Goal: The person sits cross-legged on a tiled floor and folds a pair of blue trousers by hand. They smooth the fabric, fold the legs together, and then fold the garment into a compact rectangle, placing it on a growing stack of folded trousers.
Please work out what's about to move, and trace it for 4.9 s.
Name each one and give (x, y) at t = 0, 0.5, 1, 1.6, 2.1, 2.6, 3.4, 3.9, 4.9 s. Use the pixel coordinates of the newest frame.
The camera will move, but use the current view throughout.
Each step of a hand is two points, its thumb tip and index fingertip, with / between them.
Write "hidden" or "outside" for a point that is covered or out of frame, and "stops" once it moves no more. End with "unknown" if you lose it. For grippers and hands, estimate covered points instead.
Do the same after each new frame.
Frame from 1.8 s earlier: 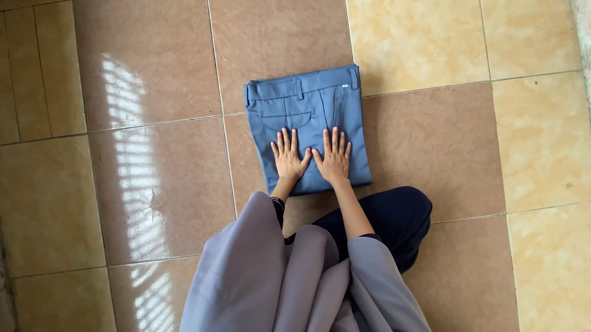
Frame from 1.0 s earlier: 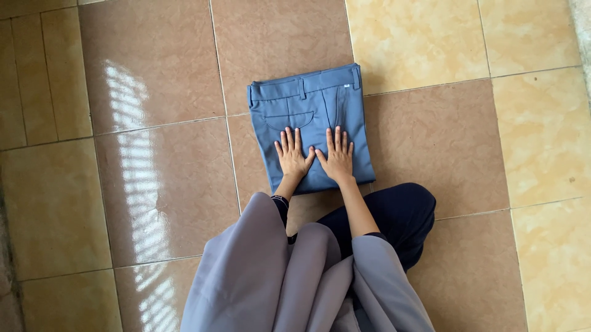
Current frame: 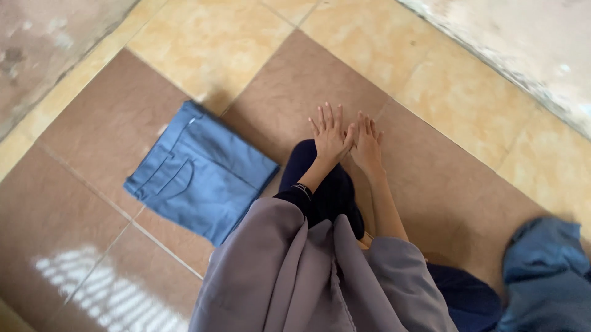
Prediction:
blue trousers: hidden outside outside outside (553, 319) (536, 252) (419, 163) (430, 170) (433, 172)
left hand: (353, 126)/(340, 105) (451, 189)/(454, 169) (524, 289)/(528, 277) (553, 315)/(555, 294) (561, 293)/(585, 298) (507, 239)/(529, 238) (381, 182)/(387, 160) (430, 225)/(422, 175) (396, 210)/(404, 167)
right hand: (350, 139)/(360, 112) (441, 194)/(459, 178) (550, 329)/outside (519, 315)/(527, 313) outside (558, 253)/(547, 241) (412, 209)/(425, 197) (459, 210)/(487, 202) (469, 213)/(476, 209)

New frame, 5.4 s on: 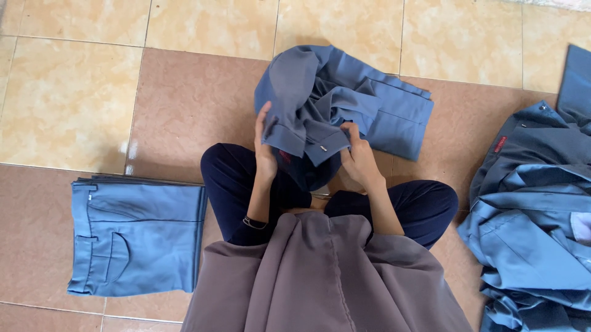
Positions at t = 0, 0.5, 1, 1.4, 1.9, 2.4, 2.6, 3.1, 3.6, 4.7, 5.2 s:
blue trousers: (332, 109) (338, 114) (337, 114) (333, 115) (329, 116) (326, 120) (316, 117) (339, 38) (337, 89) (289, 90) (250, 91)
left hand: (265, 132)/(265, 104) (329, 172)/(307, 120) (277, 132)/(288, 118) (243, 136)/(250, 127) (248, 149)/(257, 152) (228, 146)/(225, 149) (236, 97)/(213, 77) (209, 69)/(212, 58) (282, 134)/(283, 101) (271, 127)/(279, 109) (247, 119)/(238, 98)
right hand: (343, 142)/(339, 129) (324, 161)/(320, 109) (324, 134)/(314, 117) (331, 136)/(329, 111) (334, 93)/(324, 78) (341, 108)/(342, 100) (393, 75)/(391, 68) (407, 88)/(411, 91) (360, 141)/(364, 127) (383, 138)/(395, 129) (383, 143)/(396, 130)

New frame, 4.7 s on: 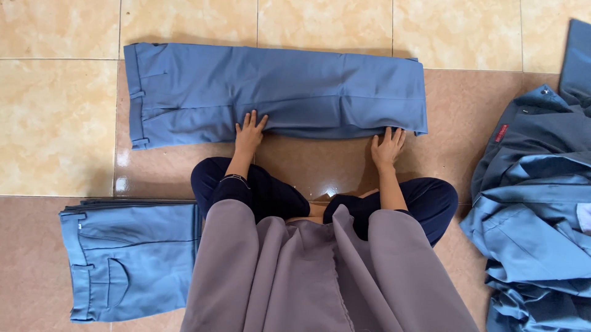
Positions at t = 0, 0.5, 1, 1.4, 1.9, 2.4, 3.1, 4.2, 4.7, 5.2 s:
blue trousers: (275, 94) (233, 99) (234, 99) (235, 100) (236, 99) (240, 100) (241, 101) (240, 101) (254, 104) (244, 102)
left hand: (260, 134)/(267, 114) (234, 128)/(223, 107) (265, 138)/(249, 112) (264, 140)/(250, 113) (263, 141)/(250, 114) (264, 141)/(251, 114) (266, 135)/(263, 132) (271, 146)/(269, 140) (288, 152)/(287, 148) (325, 131)/(323, 130)
right hand: (376, 136)/(388, 127) (377, 141)/(390, 127) (365, 131)/(371, 126) (360, 126)/(366, 125) (375, 107)/(384, 103) (372, 134)/(390, 129) (397, 129)/(402, 125) (380, 138)/(389, 139) (413, 131)/(415, 135) (370, 130)/(378, 122)

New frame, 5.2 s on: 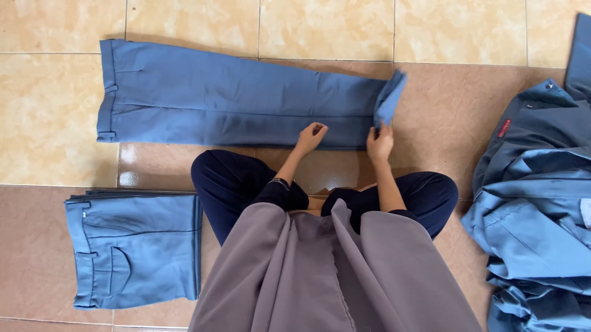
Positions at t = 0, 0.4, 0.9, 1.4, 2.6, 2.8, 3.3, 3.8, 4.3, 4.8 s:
blue trousers: (248, 99) (235, 100) (230, 101) (245, 102) (251, 105) (249, 105) (249, 104) (320, 102) (303, 101) (297, 101)
left hand: (328, 128)/(326, 127) (344, 126)/(334, 125) (298, 127)/(294, 122) (317, 130)/(314, 122) (253, 131)/(252, 126) (249, 132)/(246, 127) (264, 133)/(254, 114) (333, 142)/(326, 119) (361, 114)/(358, 117) (321, 115)/(321, 113)
right hand: (373, 127)/(381, 119) (343, 146)/(343, 130) (349, 130)/(358, 135) (371, 128)/(374, 125) (349, 135)/(357, 131) (347, 136)/(354, 131) (351, 131)/(353, 129) (420, 123)/(421, 125) (366, 125)/(368, 120) (359, 130)/(365, 123)

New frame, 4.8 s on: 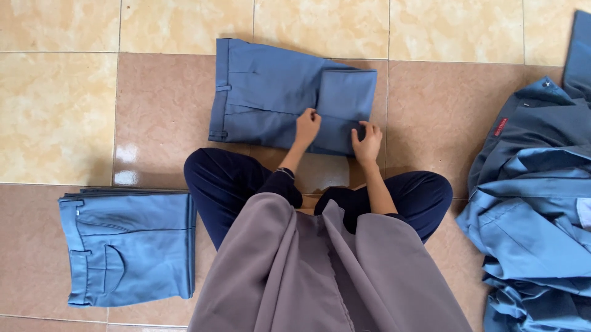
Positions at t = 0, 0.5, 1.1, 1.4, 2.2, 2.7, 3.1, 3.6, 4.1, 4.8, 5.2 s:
blue trousers: (292, 100) (282, 100) (318, 101) (310, 100) (298, 98) (327, 69) (319, 69) (319, 109) (324, 111) (329, 108) (329, 108)
left hand: (316, 114)/(316, 112) (276, 117)/(270, 111) (315, 120)/(310, 112) (279, 113)/(275, 104) (249, 116)/(245, 112) (257, 114)/(258, 116) (256, 112)/(258, 117) (269, 127)/(265, 125) (285, 113)/(272, 112) (302, 110)/(287, 88) (322, 133)/(318, 110)
right hand: (353, 129)/(360, 122) (337, 134)/(346, 129) (379, 133)/(386, 128) (363, 125)/(370, 119) (328, 103)/(343, 104) (356, 53)/(357, 45) (324, 126)/(313, 113) (330, 164)/(315, 149) (360, 115)/(372, 111) (367, 116)/(383, 104) (318, 128)/(331, 109)

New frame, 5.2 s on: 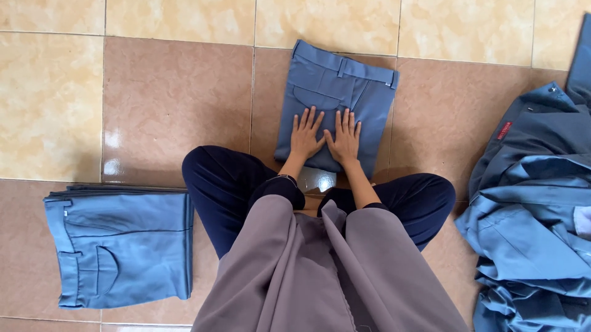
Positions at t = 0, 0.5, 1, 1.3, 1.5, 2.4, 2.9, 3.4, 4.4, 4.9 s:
blue trousers: (336, 111) (336, 111) (338, 114) (334, 118) (330, 118) (68, 229) (118, 255) (122, 250) stops
left hand: (327, 134)/(324, 111) (280, 109)/(264, 100) (311, 112)/(300, 115) (304, 112)/(298, 112) (300, 109)/(295, 109) (60, 273)/(71, 271) (131, 283)/(140, 287) (149, 280)/(131, 299) (140, 248)/(117, 258) (138, 235)/(112, 244)
right hand: (324, 130)/(338, 111) (388, 122)/(400, 123) (366, 124)/(372, 127) (362, 123)/(371, 121) (361, 118)/(370, 114) (95, 181)/(110, 158) (150, 209)/(140, 192) (154, 195)/(143, 183) (136, 248)/(116, 237) (147, 232)/(123, 221)

